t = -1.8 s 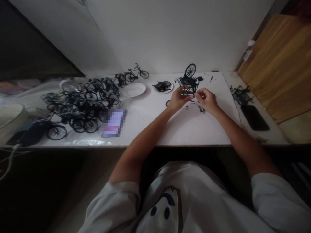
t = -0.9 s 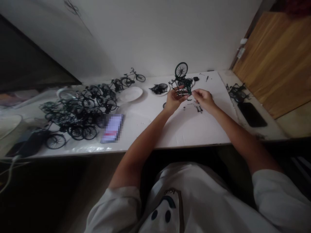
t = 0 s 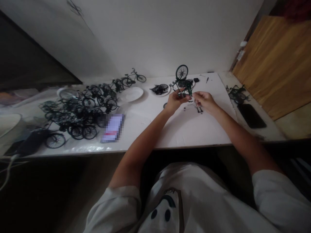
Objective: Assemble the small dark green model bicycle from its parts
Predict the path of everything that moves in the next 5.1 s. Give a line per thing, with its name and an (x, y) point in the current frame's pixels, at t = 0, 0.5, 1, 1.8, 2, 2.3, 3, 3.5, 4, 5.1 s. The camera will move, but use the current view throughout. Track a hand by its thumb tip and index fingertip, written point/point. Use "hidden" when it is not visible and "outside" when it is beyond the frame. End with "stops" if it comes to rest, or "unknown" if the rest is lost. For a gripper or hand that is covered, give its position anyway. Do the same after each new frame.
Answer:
dark green model bicycle: (184, 87) (184, 86) (184, 86) (184, 86) (175, 81) (166, 79) (176, 86) (173, 83) (171, 80) (173, 83)
small black spoked wheel: (166, 106) (166, 106) (166, 106) (166, 106) (166, 106) (166, 106) (176, 108) stops
left hand: (191, 98)/(186, 89) (190, 98)/(187, 92) (190, 97)/(187, 92) (189, 97)/(186, 92) (185, 93)/(181, 88) (175, 89)/(171, 86) (183, 97)/(179, 92) (181, 94)/(176, 89) (180, 91)/(175, 86) (182, 93)/(177, 89)
right hand: (191, 93)/(193, 97) (190, 94)/(193, 96) (190, 94)/(193, 96) (190, 94)/(192, 97) (187, 101)/(188, 101) (186, 107)/(182, 108) (184, 108)/(183, 108) (182, 108)/(181, 109) (182, 105)/(181, 107) (176, 113)/(175, 109)

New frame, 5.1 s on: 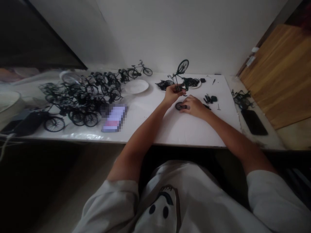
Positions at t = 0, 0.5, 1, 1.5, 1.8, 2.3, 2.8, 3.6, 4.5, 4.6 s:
dark green model bicycle: (181, 80) (181, 80) (179, 80) (178, 78) (169, 72) (172, 74) (187, 81) (190, 86) stops
small black spoked wheel: (181, 106) (180, 106) (181, 106) (181, 106) (182, 105) (187, 98) (197, 92) (197, 94) (198, 92) (199, 92)
left hand: (188, 92)/(183, 87) (187, 93)/(184, 87) (186, 92)/(182, 87) (186, 91)/(182, 86) (178, 83)/(174, 80) (180, 86)/(177, 81) (191, 96)/(188, 91) (192, 98)/(190, 96) (191, 97)/(189, 93) (191, 97)/(189, 92)
right hand: (180, 111)/(179, 107) (180, 110)/(178, 108) (179, 108)/(180, 105) (179, 109)/(180, 103) (180, 109)/(181, 100) (183, 100)/(185, 97) (195, 87)/(196, 91) (193, 89)/(194, 92) (197, 88)/(197, 91) (198, 87)/(198, 91)

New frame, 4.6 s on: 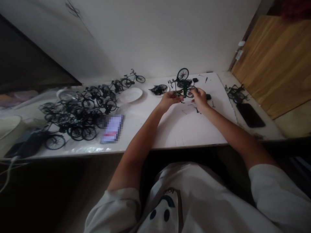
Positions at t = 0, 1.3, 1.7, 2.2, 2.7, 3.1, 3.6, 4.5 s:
small black spoked wheel: (191, 92) (186, 93) stops
right hand: (190, 87)/(191, 91) (186, 92)/(186, 92) (184, 92)/(185, 89) (185, 93)/(185, 90) (184, 93)/(185, 86) (185, 94)/(184, 88) (185, 93)/(184, 89) (184, 99)/(184, 86)

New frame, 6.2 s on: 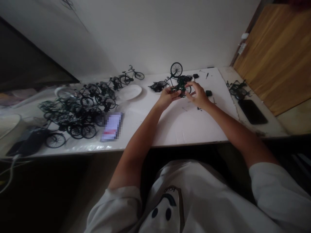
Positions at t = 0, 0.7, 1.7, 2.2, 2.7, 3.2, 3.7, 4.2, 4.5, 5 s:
right hand: (184, 93)/(183, 84) (186, 88)/(184, 84) (189, 85)/(189, 84) (185, 88)/(188, 88) (185, 86)/(189, 86) (185, 88)/(191, 82) (185, 88)/(190, 82) (184, 87)/(187, 86) stops

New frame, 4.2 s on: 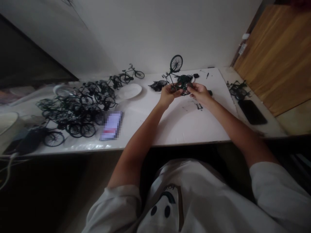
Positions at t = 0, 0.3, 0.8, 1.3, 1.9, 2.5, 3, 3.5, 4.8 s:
dark green model bicycle: (177, 77) (176, 77) (176, 78) (179, 78) (183, 83) (184, 84) (184, 84) (182, 81) (181, 83)
small black spoked wheel: (186, 89) (187, 88) (189, 88) (194, 85) (193, 89) (193, 89) (194, 89) (193, 87) (189, 90)
left hand: (184, 90)/(181, 85) (184, 89)/(180, 85) (184, 90)/(179, 85) (186, 91)/(182, 87) (188, 94)/(186, 91) (188, 95)/(185, 91) (189, 97)/(185, 91) (187, 95)/(183, 90) (184, 93)/(182, 90)
right hand: (184, 86)/(188, 85) (184, 85)/(188, 85) (186, 86)/(189, 85) (190, 80)/(194, 82) (192, 81)/(193, 85) (190, 87)/(191, 86) (191, 87)/(192, 87) (190, 85)/(191, 88) (187, 90)/(190, 86)

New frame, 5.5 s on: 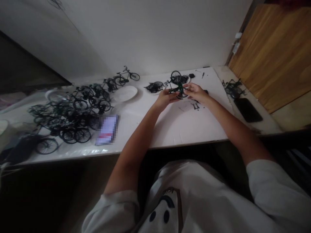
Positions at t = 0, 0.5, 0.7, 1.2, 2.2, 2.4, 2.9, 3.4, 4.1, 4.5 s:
dark green model bicycle: (177, 86) (177, 85) (177, 85) (177, 84) (178, 86) (177, 86) (178, 85) (177, 83) (175, 79) (174, 78)
left hand: (180, 93)/(179, 92) (180, 93)/(178, 91) (181, 94)/(178, 91) (181, 95)/(177, 89) stops
right hand: (181, 92)/(183, 87) (181, 93)/(183, 87) (181, 93)/(183, 88) (180, 94)/(184, 86) (180, 92)/(183, 88) (180, 91)/(183, 88) (181, 91)/(185, 86) (180, 92)/(182, 86) (180, 92)/(182, 82) (181, 92)/(182, 81)

